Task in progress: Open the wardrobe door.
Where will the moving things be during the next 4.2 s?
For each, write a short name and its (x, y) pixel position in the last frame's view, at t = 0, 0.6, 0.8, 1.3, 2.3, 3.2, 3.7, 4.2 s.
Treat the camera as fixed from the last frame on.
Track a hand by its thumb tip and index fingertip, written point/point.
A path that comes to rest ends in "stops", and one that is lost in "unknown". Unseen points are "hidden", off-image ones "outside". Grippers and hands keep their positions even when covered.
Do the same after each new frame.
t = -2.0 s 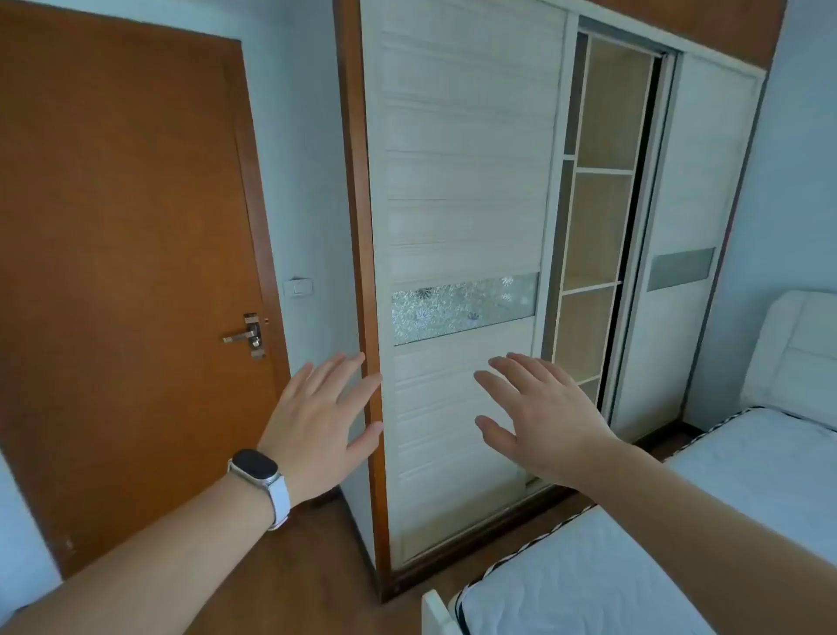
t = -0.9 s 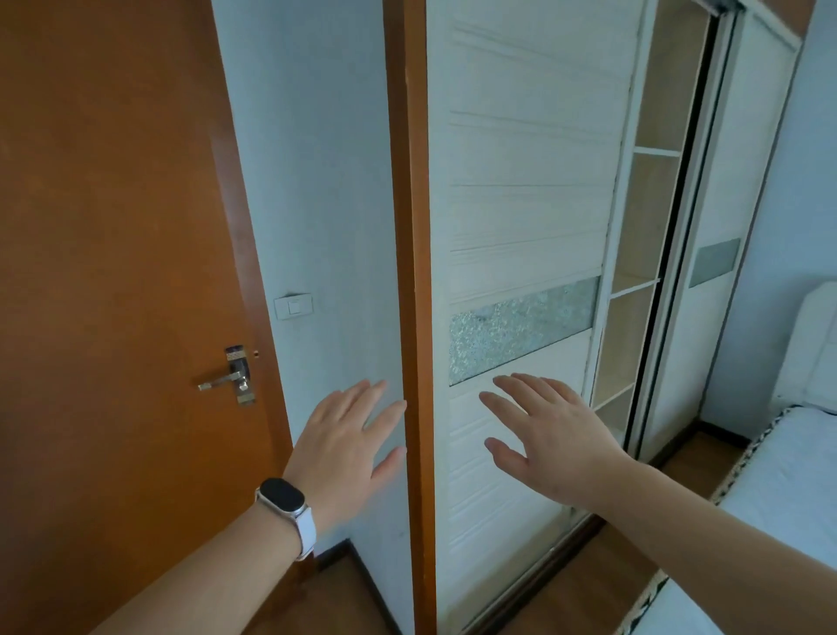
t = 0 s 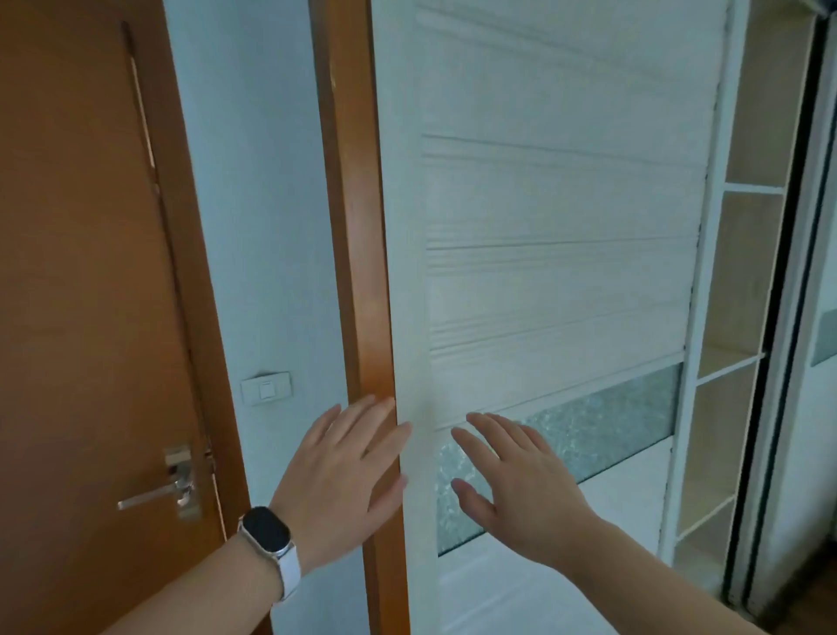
white sliding wardrobe door: (556, 340) (556, 340) (556, 340) (526, 326) (569, 312) (634, 302) (647, 304) (671, 297)
left hand: (400, 477)/(400, 435) (415, 314)/(422, 282) (405, 315)/(405, 287) (405, 319)/(406, 285) (502, 317)/(494, 280) (568, 309)/(575, 281) (594, 303)/(596, 283) (627, 295)/(629, 279)
right hand: (459, 481)/(461, 438) (423, 374)/(434, 333) (405, 371)/(422, 329) (396, 370)/(424, 324) (493, 350)/(500, 311) (570, 331)/(575, 300) (594, 322)/(596, 292) (628, 314)/(627, 291)

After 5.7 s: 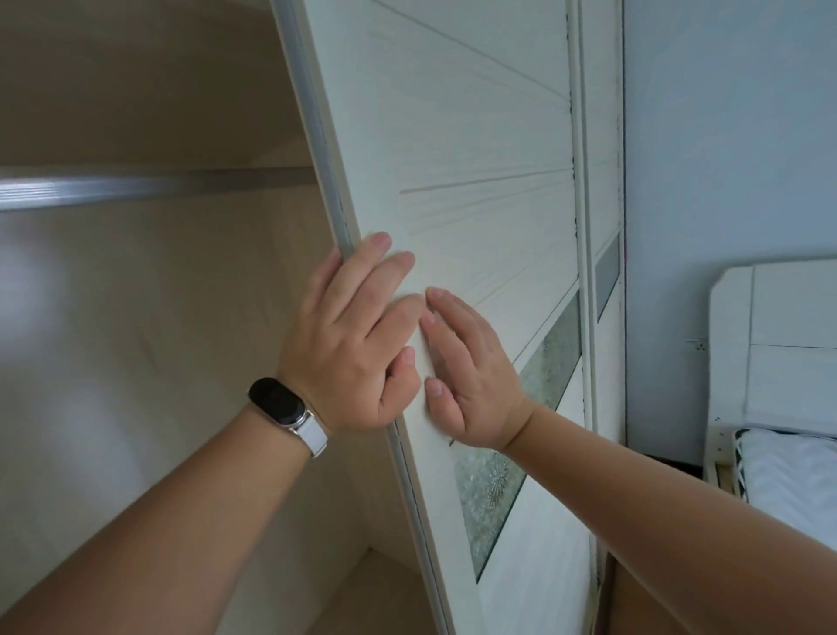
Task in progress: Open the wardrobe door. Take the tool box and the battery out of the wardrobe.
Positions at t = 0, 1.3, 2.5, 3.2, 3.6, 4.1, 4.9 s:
white sliding wardrobe door: (497, 301) outside stops
left hand: (405, 331)/(402, 301) outside outside outside outside outside outside
right hand: (427, 360)/(422, 302) outside outside outside outside outside outside

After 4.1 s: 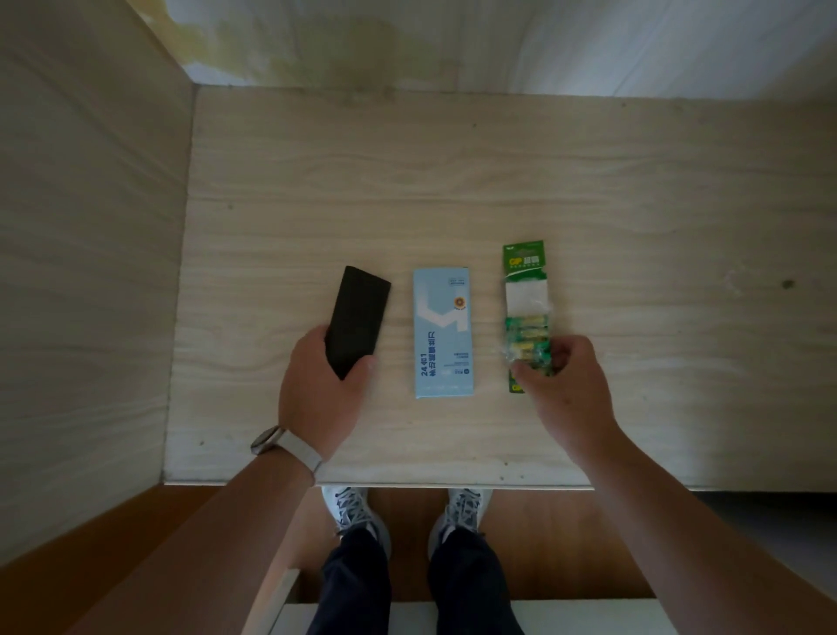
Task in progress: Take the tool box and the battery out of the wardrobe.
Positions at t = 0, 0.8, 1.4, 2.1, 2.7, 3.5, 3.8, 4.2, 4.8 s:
flat black tool case: (356, 325) (345, 346) (348, 360) (352, 371) (353, 367) (354, 355) (356, 338) (307, 351) (274, 329)
light blue screwdriver set box: (442, 331) (442, 331) (442, 331) (441, 325) (464, 336) (488, 334) (496, 332) (471, 336) (381, 316)
green battery pack: (528, 316) (501, 316) (460, 316) (458, 311) (435, 324) (462, 325) (472, 326) (433, 327) (320, 282)
single green and gold battery: hidden hidden hidden hidden hidden (438, 257) (211, 106) stops
left hand: (368, 356)/(340, 333) (355, 368)/(328, 350) (355, 383)/(329, 364) (360, 391)/(335, 379) (361, 388)/(338, 377) (364, 385)/(336, 368) (366, 379)/(332, 364) (296, 407)/(245, 386) (197, 359)/(222, 343)
right hand: (512, 362)/(542, 346) (486, 367)/(498, 352) (446, 359)/(462, 346) (423, 371)/(479, 346) (423, 383)/(458, 349) (454, 394)/(488, 365) (466, 421)/(504, 374) (420, 461)/(461, 394) (307, 445)/(364, 347)

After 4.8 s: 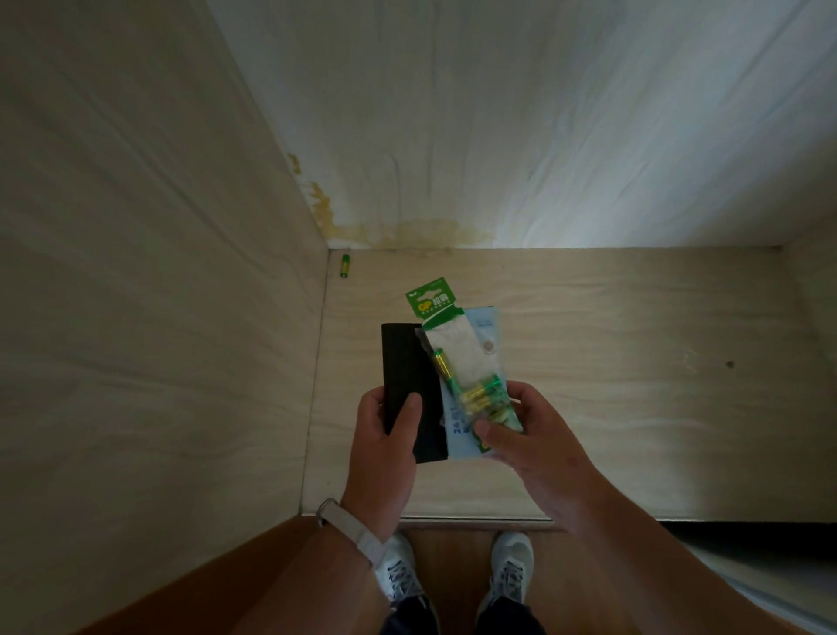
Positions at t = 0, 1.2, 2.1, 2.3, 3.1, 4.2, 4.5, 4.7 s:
flat black tool case: (412, 391) (338, 369) (341, 378) (344, 378) (362, 354) (413, 322) (427, 306) (439, 302)
light blue screwdriver set box: (471, 384) (359, 360) (358, 370) (361, 370) (384, 343) (443, 325) (460, 317) (481, 321)
green battery pack: (463, 363) (356, 340) (356, 353) (360, 353) (378, 325) (440, 303) (462, 292) (486, 293)
single green and gold battery: (345, 266) (345, 266) (345, 266) (341, 264) (395, 295) (455, 296) (484, 285) (512, 289)
left hand: (416, 396)/(410, 393) (367, 359)/(361, 359) (370, 372)/(362, 365) (372, 372)/(366, 367) (391, 343)/(382, 342) (423, 318)/(434, 323) (432, 309)/(446, 320) (449, 313)/(463, 315)
right hand: (469, 430)/(479, 393) (373, 380)/(373, 361) (334, 263)/(347, 250) (341, 266)/(346, 256) (400, 302)/(412, 292) (447, 314)/(447, 298) (468, 306)/(473, 289) (486, 308)/(499, 293)

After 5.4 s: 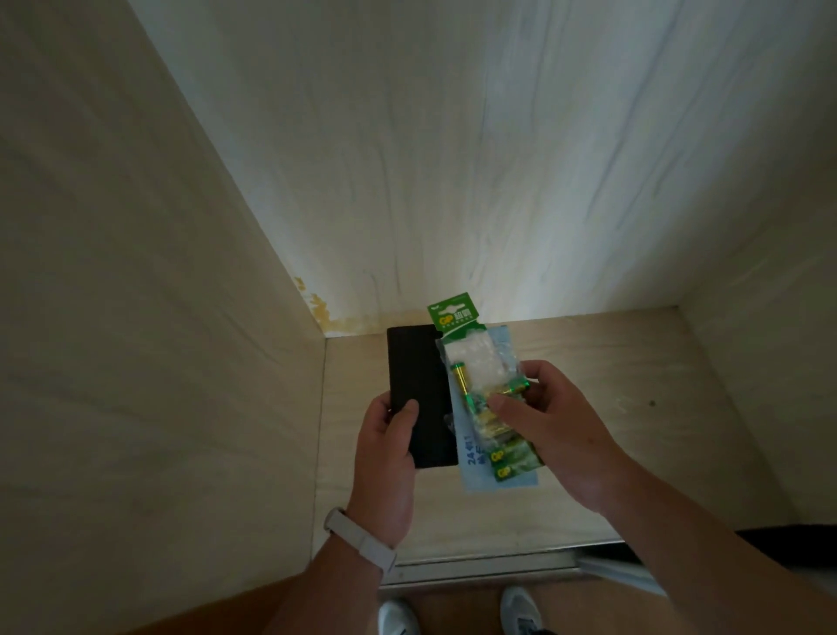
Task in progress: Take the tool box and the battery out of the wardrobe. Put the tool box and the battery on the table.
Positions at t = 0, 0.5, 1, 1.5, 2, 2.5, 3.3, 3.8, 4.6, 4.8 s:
flat black tool case: (420, 395) (387, 474) outside outside hidden hidden hidden hidden hidden hidden
light blue screwdriver set box: (487, 411) (485, 485) outside outside hidden hidden hidden hidden hidden hidden
green battery pack: (484, 386) (486, 448) outside outside hidden hidden hidden hidden hidden hidden
single green and gold battery: (506, 389) (511, 442) (489, 618) outside hidden hidden hidden hidden hidden hidden
left hand: (413, 404)/(420, 394) (373, 488)/(385, 476) outside outside unknown
right hand: (487, 398)/(496, 378) (499, 469)/(484, 425) outside/(456, 604) outside unknown

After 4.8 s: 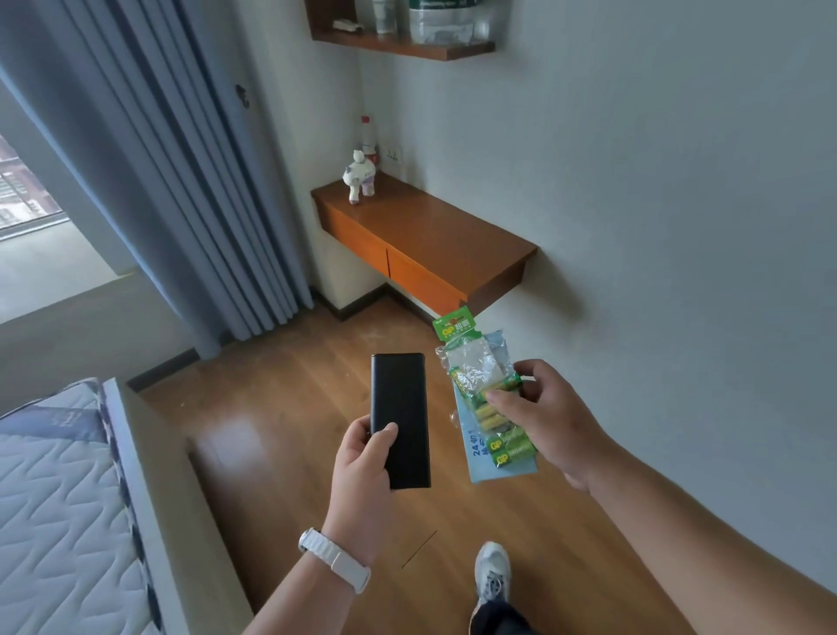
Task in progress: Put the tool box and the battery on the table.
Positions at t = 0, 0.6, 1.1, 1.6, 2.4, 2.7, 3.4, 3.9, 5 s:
flat black tool case: (400, 420) (369, 238) (344, 200) (332, 173) (392, 168) (404, 175) (398, 207) (399, 210) (410, 208)
light blue screwdriver set box: (488, 408) (432, 221) (399, 195) (373, 169) (423, 174) (430, 189) (421, 218) stops
green battery pack: (483, 386) (427, 206) (398, 184) (375, 160) (425, 166) (433, 182) (424, 213) (427, 215) (439, 223)
single green and gold battery: (502, 385) (439, 205) (407, 183) (381, 159) (430, 167) (437, 184) (426, 216) (430, 216) (442, 226)
left hand: (391, 428)/(396, 420) (363, 244)/(366, 242) (339, 203)/(342, 201) (328, 173)/(331, 176) (387, 162)/(389, 170) (399, 169)/(402, 175) (396, 204)/(397, 209) (397, 207)/(399, 210) (408, 204)/(410, 208)
right hand: (491, 393)/(498, 375) (432, 203)/(437, 204) (398, 183)/(407, 183) (372, 157)/(384, 160) (422, 164)/(432, 169) (430, 181)/(440, 185) (421, 213)/(431, 216) (427, 217)/(427, 216) (439, 225)/(438, 227)

